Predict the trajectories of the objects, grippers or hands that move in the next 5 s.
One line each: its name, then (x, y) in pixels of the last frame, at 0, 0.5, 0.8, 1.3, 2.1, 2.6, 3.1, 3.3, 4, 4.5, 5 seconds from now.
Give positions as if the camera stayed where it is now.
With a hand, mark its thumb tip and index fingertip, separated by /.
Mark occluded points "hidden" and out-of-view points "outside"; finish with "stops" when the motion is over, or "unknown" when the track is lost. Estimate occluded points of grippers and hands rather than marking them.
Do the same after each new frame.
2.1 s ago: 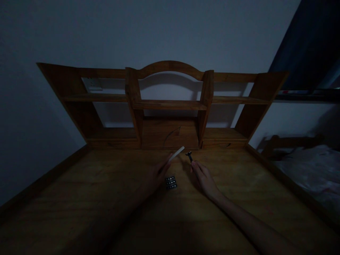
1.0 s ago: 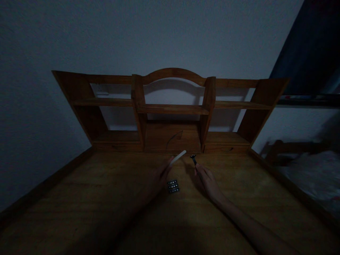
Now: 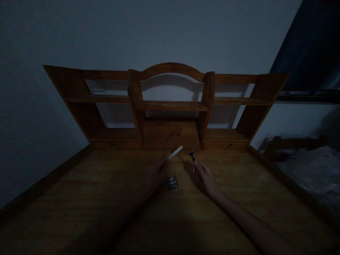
white toothbrush: (172, 155) (177, 156) (178, 157) (179, 160) (178, 162) (177, 162) (177, 162) (177, 162) (177, 162) (175, 158) (179, 160)
left hand: (168, 163)/(169, 153) (171, 165)/(172, 156) (171, 166)/(173, 157) (173, 168)/(176, 161) (173, 167)/(177, 161) (173, 168)/(177, 163) (173, 168)/(177, 162) (173, 168)/(177, 162) (174, 168)/(177, 162) (172, 166)/(174, 159) (173, 168)/(174, 157)

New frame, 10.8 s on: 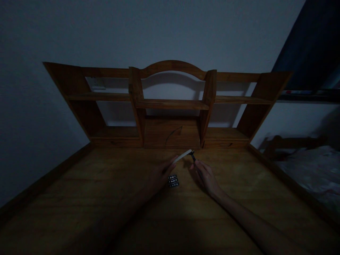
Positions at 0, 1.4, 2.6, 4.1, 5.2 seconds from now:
right hand: (198, 162)/(193, 169) (198, 162)/(193, 169) (195, 164)/(192, 171) (197, 162)/(196, 162) (196, 162)/(193, 166)

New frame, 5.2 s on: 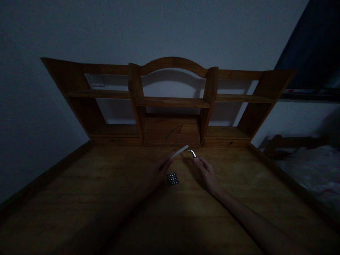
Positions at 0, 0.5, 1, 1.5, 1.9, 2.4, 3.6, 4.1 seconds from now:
white toothbrush: (177, 154) (179, 154) (180, 155) (178, 153) (179, 155) (181, 158) stops
left hand: (172, 161)/(173, 153) (173, 162)/(174, 153) (173, 163)/(174, 152) (172, 162)/(173, 151) (173, 163)/(174, 151) (174, 166)/(177, 154) stops
right hand: (196, 160)/(193, 164) (198, 160)/(198, 167) (199, 159)/(196, 172) (199, 159)/(194, 172) (199, 159)/(195, 170) stops

